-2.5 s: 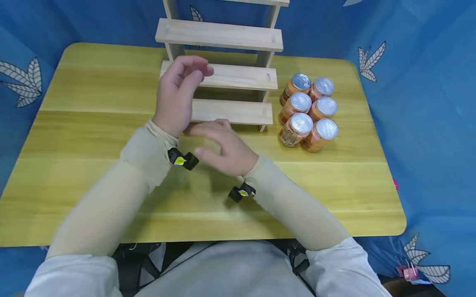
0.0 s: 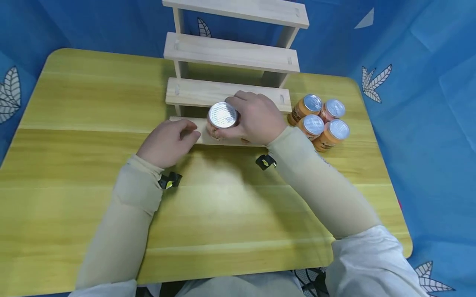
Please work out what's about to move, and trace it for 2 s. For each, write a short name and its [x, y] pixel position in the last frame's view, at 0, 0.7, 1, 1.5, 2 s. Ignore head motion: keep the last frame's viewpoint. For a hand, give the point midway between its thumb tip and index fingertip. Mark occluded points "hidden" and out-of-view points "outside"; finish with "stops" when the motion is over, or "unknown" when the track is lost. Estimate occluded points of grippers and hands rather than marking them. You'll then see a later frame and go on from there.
orange drink can: [309, 128] [309, 128] [306, 132] [307, 110] hidden
orange drink can: [332, 134] [329, 133] [327, 132] [324, 129] hidden

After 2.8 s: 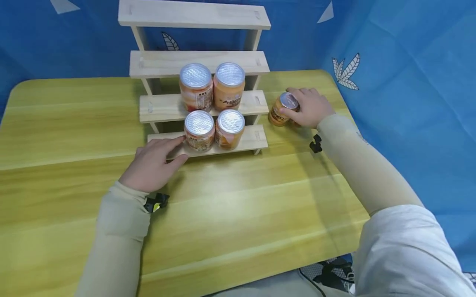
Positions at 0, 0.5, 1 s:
orange drink can: [283, 109] [297, 97] [234, 17]
orange drink can: hidden [316, 113] [273, 37]
right hand: [285, 98] [302, 93] [239, 10]

